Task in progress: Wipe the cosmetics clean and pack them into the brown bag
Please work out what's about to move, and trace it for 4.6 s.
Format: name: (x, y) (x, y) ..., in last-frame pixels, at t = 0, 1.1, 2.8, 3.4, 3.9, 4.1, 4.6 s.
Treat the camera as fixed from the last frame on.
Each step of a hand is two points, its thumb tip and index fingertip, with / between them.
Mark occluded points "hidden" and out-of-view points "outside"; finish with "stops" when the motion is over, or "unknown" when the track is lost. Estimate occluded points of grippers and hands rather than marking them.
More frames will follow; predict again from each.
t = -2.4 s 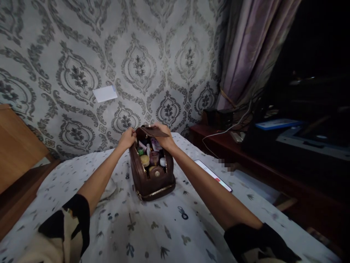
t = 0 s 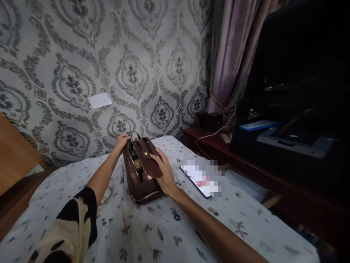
left hand: (132, 136)/(131, 138) (140, 132)/(139, 131) (132, 138)/(130, 139) (130, 136)/(129, 138) (133, 136)/(130, 137) (138, 135)/(137, 134) (138, 136)/(138, 138)

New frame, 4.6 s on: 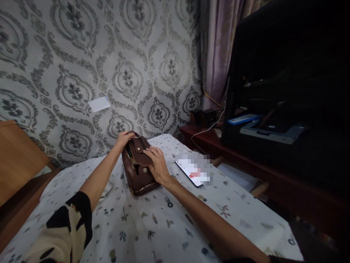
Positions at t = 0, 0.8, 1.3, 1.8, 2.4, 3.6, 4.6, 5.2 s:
left hand: (134, 134)/(135, 136) (135, 138)/(137, 137) (127, 137)/(127, 139) unknown
right hand: (148, 160)/(140, 151) (145, 163)/(142, 152) (145, 163)/(142, 152) (146, 164)/(142, 152) (145, 164)/(142, 152) (147, 166)/(141, 154) (151, 169)/(144, 158) (152, 170)/(143, 159)

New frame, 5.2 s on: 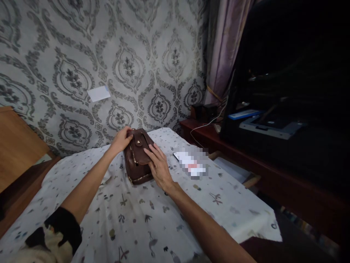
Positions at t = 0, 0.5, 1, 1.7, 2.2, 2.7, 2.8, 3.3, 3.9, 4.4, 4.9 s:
left hand: (132, 136)/(133, 132) (139, 132)/(138, 135) (137, 129)/(138, 133) (128, 136)/(126, 138) (128, 135)/(129, 139) (136, 137)/(136, 131) (139, 137)/(140, 130) (143, 137)/(142, 140) (143, 140)/(141, 141) (127, 141)/(128, 141) (129, 143)/(127, 147)

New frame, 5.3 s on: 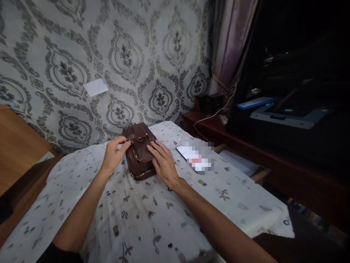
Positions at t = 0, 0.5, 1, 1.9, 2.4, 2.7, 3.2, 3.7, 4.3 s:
left hand: (129, 141)/(127, 147) (143, 135)/(144, 135) (146, 136)/(149, 137) (128, 139)/(128, 142) (129, 140)/(130, 141) (130, 141)/(131, 142) (131, 142)/(132, 142) (130, 141)/(131, 143) (132, 146)/(132, 149)
right hand: (154, 156)/(146, 146) (152, 158)/(145, 149) (151, 158)/(144, 151) (152, 158)/(144, 149) (153, 156)/(145, 149) (155, 154)/(146, 150) (150, 160)/(140, 158) stops

